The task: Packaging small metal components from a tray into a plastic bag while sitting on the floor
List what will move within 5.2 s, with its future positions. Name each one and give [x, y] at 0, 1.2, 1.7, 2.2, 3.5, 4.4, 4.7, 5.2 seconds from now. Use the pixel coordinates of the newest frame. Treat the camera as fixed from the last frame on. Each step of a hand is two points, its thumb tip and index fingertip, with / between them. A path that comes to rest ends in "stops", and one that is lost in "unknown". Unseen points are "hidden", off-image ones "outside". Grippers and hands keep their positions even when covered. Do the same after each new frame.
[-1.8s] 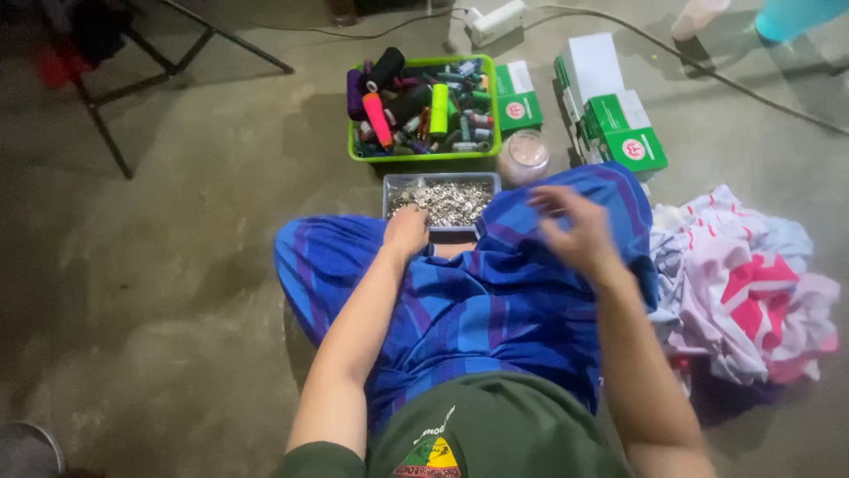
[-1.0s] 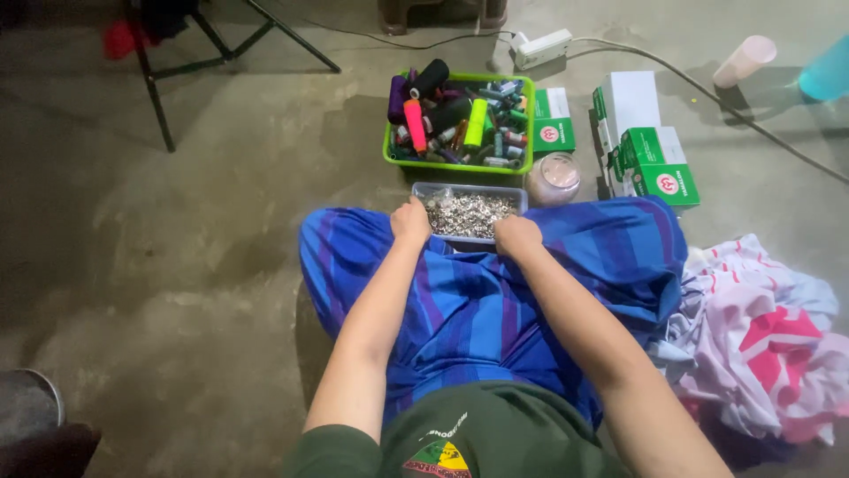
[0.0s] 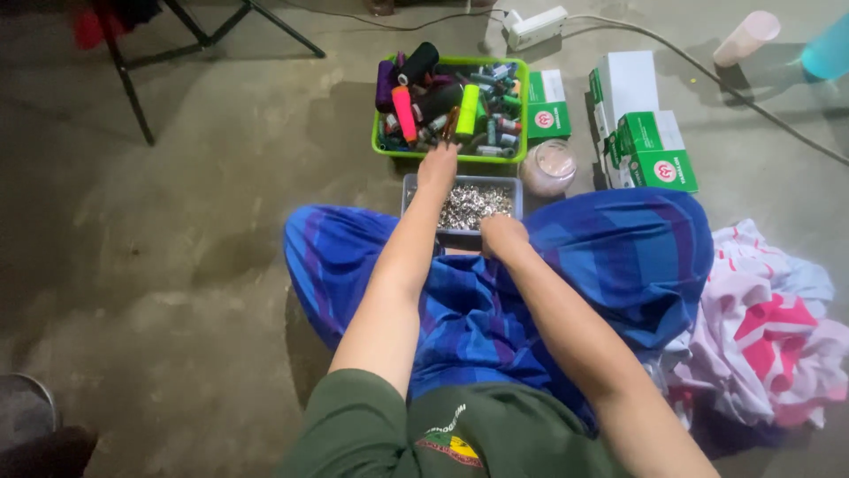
green basket of thread spools: [450, 109] [456, 137] stops
small clear plastic bag: hidden hidden hidden hidden [557, 167] [561, 164] [572, 158] [475, 230]
left hand: [459, 150]/[451, 155] [458, 185]/[457, 186] [424, 223]/[403, 206] [409, 208]/[406, 211] [479, 260]/[477, 255] [473, 257]/[471, 250] [473, 255]/[472, 249] [467, 219]/[468, 218]
right hand: [486, 238]/[489, 232] [496, 234]/[496, 237] [510, 214]/[524, 202] [507, 218]/[519, 211] [563, 178]/[564, 159] [568, 163]/[573, 162] [581, 156]/[588, 156] [485, 228]/[486, 223]

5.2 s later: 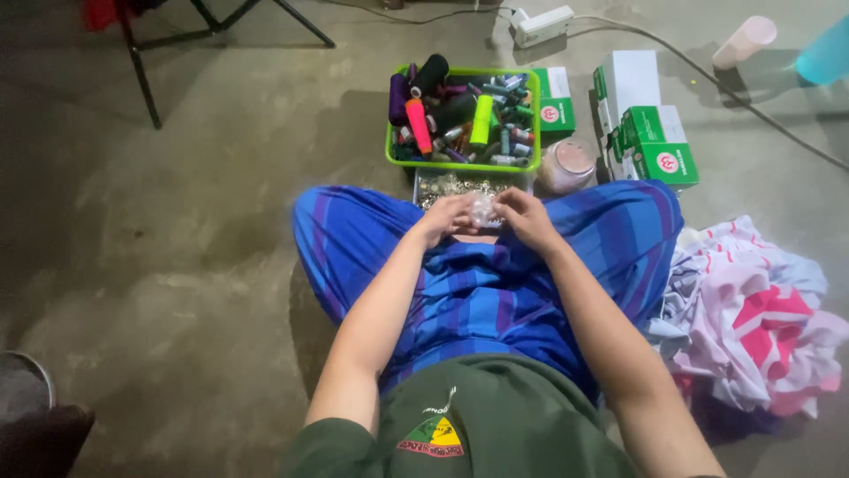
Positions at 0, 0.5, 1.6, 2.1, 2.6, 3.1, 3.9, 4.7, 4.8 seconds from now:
left hand: [476, 196]/[476, 198] [480, 207]/[471, 204] [482, 204]/[478, 200] [481, 208]/[483, 202] [487, 202]/[480, 196] [459, 194]/[455, 180] [467, 199]/[467, 183] [468, 203]/[466, 183] [461, 209]/[463, 175]

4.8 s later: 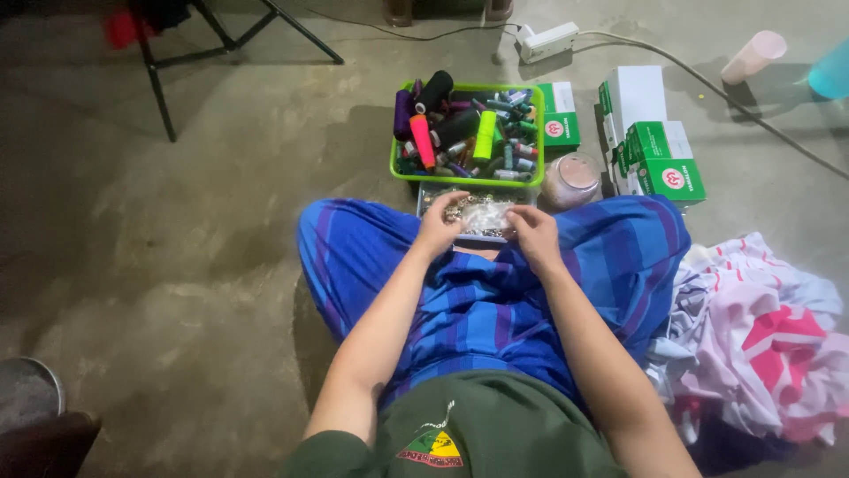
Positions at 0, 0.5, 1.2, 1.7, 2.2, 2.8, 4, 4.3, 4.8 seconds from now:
small clear plastic bag: [486, 216] [482, 233] [479, 229] [477, 230] [479, 233] [477, 230] stops
left hand: [464, 225]/[467, 192] [501, 248]/[495, 205] [487, 237]/[491, 210] [490, 237]/[492, 210] [488, 244]/[495, 214] [487, 237]/[492, 212] stops
right hand: [507, 213]/[508, 208] [490, 228]/[488, 220] [485, 232]/[485, 231] [486, 228]/[488, 221] [487, 228]/[488, 220] [489, 227]/[487, 219] [491, 222]/[485, 216] stops

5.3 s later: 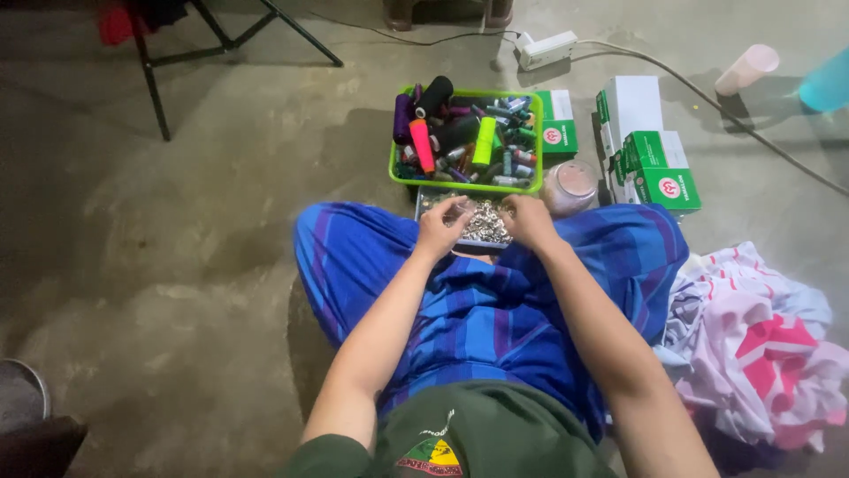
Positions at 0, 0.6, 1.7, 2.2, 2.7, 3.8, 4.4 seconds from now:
small clear plastic bag: [458, 212] [461, 214] [467, 220] [466, 221] [473, 225] stops
left hand: [472, 215]/[468, 197] [475, 216]/[471, 201] [480, 228]/[477, 208] [477, 226]/[475, 208] [483, 232]/[485, 213] [486, 228]/[485, 210] [497, 224]/[495, 215]
right hand: [502, 213]/[503, 203] [489, 224]/[488, 218] [500, 215]/[499, 209] [496, 214]/[496, 208] [488, 221]/[487, 217] [487, 219]/[487, 213] [539, 231]/[553, 219]

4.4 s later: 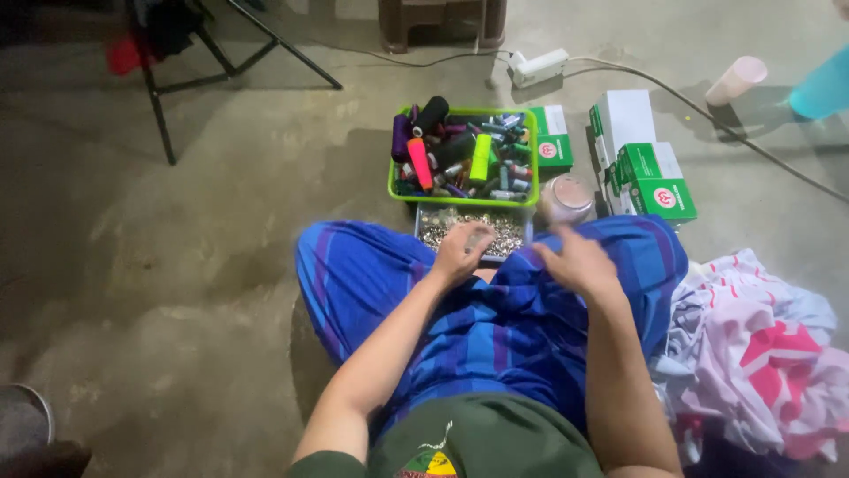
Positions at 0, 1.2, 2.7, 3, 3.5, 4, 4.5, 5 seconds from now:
small clear plastic bag: [474, 240] [520, 249] [532, 263] [533, 240] [517, 240] [513, 238] [508, 240] [519, 243]
left hand: [494, 239]/[491, 230] [539, 260]/[525, 262] [497, 318]/[485, 320] [487, 299]/[481, 303] [479, 263]/[484, 241] [469, 261]/[475, 249] [473, 254]/[469, 251] [484, 241]/[482, 236]
right hand: [535, 246]/[549, 234] [520, 279]/[521, 250] [531, 263]/[531, 246] [525, 247]/[529, 226] [508, 243]/[514, 224] [502, 238]/[508, 221] [498, 241]/[502, 222] [507, 247]/[514, 228]

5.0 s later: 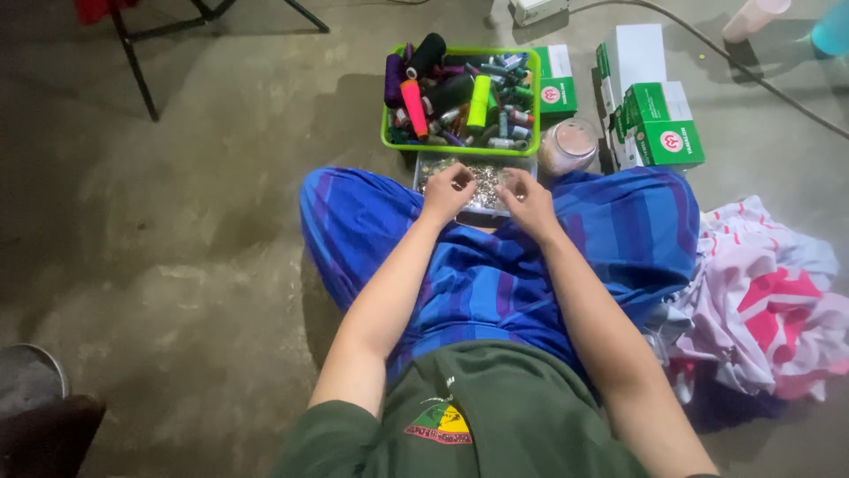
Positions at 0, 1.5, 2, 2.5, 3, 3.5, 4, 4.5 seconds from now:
small clear plastic bag: [511, 183] [519, 167] [514, 176] stops
left hand: [475, 184]/[473, 179] [481, 204]/[480, 201] [469, 208]/[474, 202] [466, 209]/[470, 203] [459, 206]/[467, 200] [467, 191]/[472, 187] stops
right hand: [498, 188]/[505, 168] [507, 166]/[515, 156] [506, 180]/[512, 173] [507, 180]/[516, 177] [507, 178]/[516, 171] [507, 181]/[514, 175] [507, 185]/[511, 173] [508, 178]/[515, 169]

